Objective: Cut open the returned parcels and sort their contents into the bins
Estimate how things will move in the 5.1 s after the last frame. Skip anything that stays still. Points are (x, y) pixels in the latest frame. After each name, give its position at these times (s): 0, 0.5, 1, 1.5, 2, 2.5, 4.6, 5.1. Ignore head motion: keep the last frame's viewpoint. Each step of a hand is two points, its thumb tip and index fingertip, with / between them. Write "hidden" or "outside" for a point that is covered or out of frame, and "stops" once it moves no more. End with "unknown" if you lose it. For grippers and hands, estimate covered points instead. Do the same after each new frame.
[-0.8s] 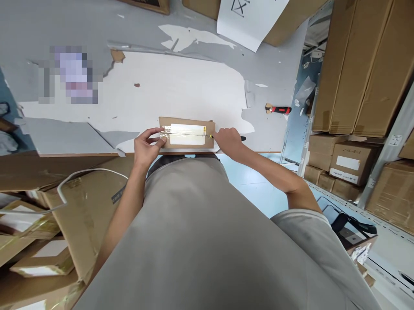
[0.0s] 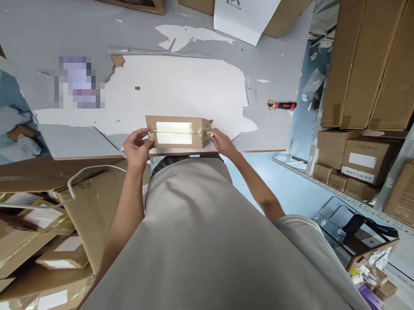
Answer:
small taped cardboard box with padded lining: (178, 133) (185, 122) (190, 138) (187, 139) (186, 139) (189, 140) (174, 131) (190, 129)
yellow and black utility knife: (213, 135) (210, 131) (212, 147) (177, 152) (177, 150) (179, 164) hidden (214, 131)
left hand: (158, 134)/(149, 131) (166, 137)/(163, 132) (171, 123)/(173, 118) (168, 131)/(169, 127) (169, 130)/(170, 128) (172, 133)/(170, 130) (144, 125)/(144, 132) (167, 131)/(166, 121)
right hand: (211, 134)/(206, 131) (207, 131)/(201, 122) (212, 149)/(206, 138) (172, 153)/(173, 139) (170, 150)/(176, 139) (178, 169)/(182, 165) unknown

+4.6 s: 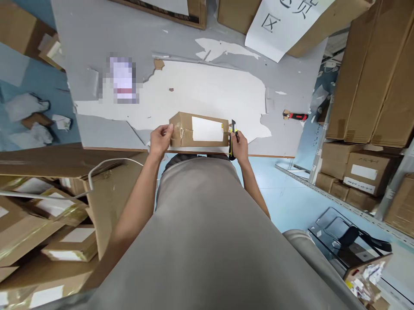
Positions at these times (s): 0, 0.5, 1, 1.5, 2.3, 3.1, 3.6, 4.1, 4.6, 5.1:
small taped cardboard box with padded lining: (199, 130) (217, 129) (217, 132) (217, 133) (215, 136) (215, 134) (215, 136) (216, 136) (216, 141) (213, 137)
yellow and black utility knife: hidden (230, 136) (181, 140) (187, 136) (263, 137) (240, 138) (188, 149) (146, 152) (170, 165) (240, 158)
left hand: (176, 123)/(172, 129) (196, 130)/(195, 121) (199, 136)/(199, 127) (199, 137)/(198, 128) (200, 136)/(193, 129) (196, 137)/(193, 131) (203, 128)/(201, 123) (203, 129)/(203, 123) (202, 134)/(204, 129) (198, 128)/(196, 123)

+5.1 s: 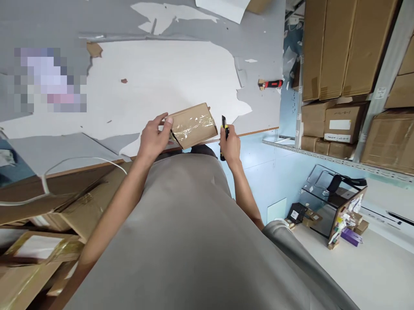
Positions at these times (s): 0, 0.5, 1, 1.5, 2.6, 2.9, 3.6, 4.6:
small taped cardboard box with padded lining: (192, 126) (192, 122) (190, 122) (192, 123) (162, 131) (163, 130) (180, 119) (190, 118)
yellow and black utility knife: (224, 136) (226, 119) (223, 119) (221, 125) (222, 111) stops
thin yellow book: hidden hidden hidden hidden hidden (166, 132) (166, 132) (185, 120)
left hand: (172, 119)/(168, 114) (181, 123)/(165, 111) (180, 122)/(163, 111) (181, 124)/(167, 112) (130, 129)/(123, 132) (132, 127)/(127, 129) (165, 133)/(151, 127) (181, 128)/(176, 130)
right hand: (221, 126)/(220, 129) (213, 123)/(210, 121) (211, 124)/(208, 120) (216, 136)/(213, 135) (220, 114)/(221, 110) (197, 113)/(193, 113) (199, 100)/(199, 105) (194, 98)/(204, 110)

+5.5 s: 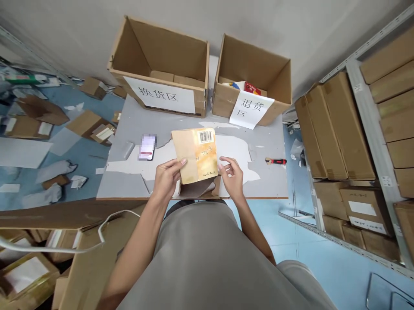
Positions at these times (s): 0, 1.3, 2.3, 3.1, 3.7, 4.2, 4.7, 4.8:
small taped cardboard box with padded lining: (201, 189) (201, 189) (201, 189) (201, 189) (200, 182) (207, 215) outside outside
thin yellow book: (196, 155) (207, 160) (189, 155) (241, 92) (252, 88) hidden hidden hidden
left hand: (192, 162)/(183, 168) (199, 167)/(198, 155) (194, 151)/(200, 151) (234, 93)/(223, 77) (183, 171)/(180, 175) (207, 197)/(203, 197) (236, 307)/(232, 308) outside
right hand: (219, 164)/(219, 158) (211, 156)/(214, 145) (194, 173)/(182, 165) (270, 110)/(264, 105) (221, 174)/(219, 179) (223, 224)/(218, 224) outside outside

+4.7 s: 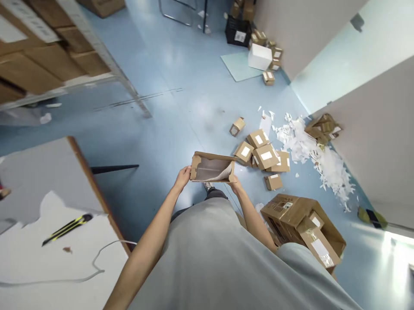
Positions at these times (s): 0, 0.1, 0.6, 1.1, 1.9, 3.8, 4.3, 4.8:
small taped cardboard box with padded lining: (213, 168) (232, 156) (291, 146) hidden hidden hidden hidden hidden
left hand: (193, 164)/(195, 168) (214, 152)/(214, 155) (225, 149)/(225, 147) (122, 266)/(117, 262) outside outside outside outside
right hand: (225, 170)/(226, 173) (243, 164)/(243, 167) (251, 154)/(250, 157) (138, 193)/(142, 191) outside outside outside outside

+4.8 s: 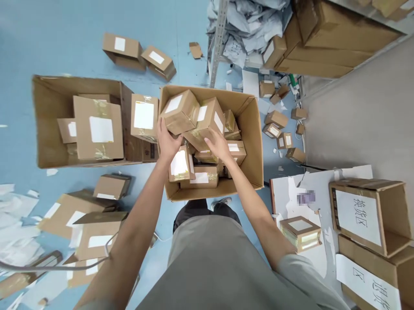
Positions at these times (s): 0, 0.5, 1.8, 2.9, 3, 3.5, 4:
oblong taped cardboard parcel: (179, 111) (176, 108) (312, 197) (310, 249) stops
large parcel with white labels: (207, 123) (207, 123) (207, 123) (207, 123) (207, 123) (205, 120) (278, 140)
left hand: (188, 133)/(171, 117) (201, 126)/(193, 113) (298, 211)/(304, 189) (247, 181)/(245, 172) (233, 172)/(229, 161) (199, 126)/(195, 132) (270, 189)/(264, 168)
right hand: (201, 136)/(206, 129) (191, 130)/(197, 122) (309, 222)/(306, 206) (288, 208)/(286, 200) (274, 195)/(271, 186) unknown

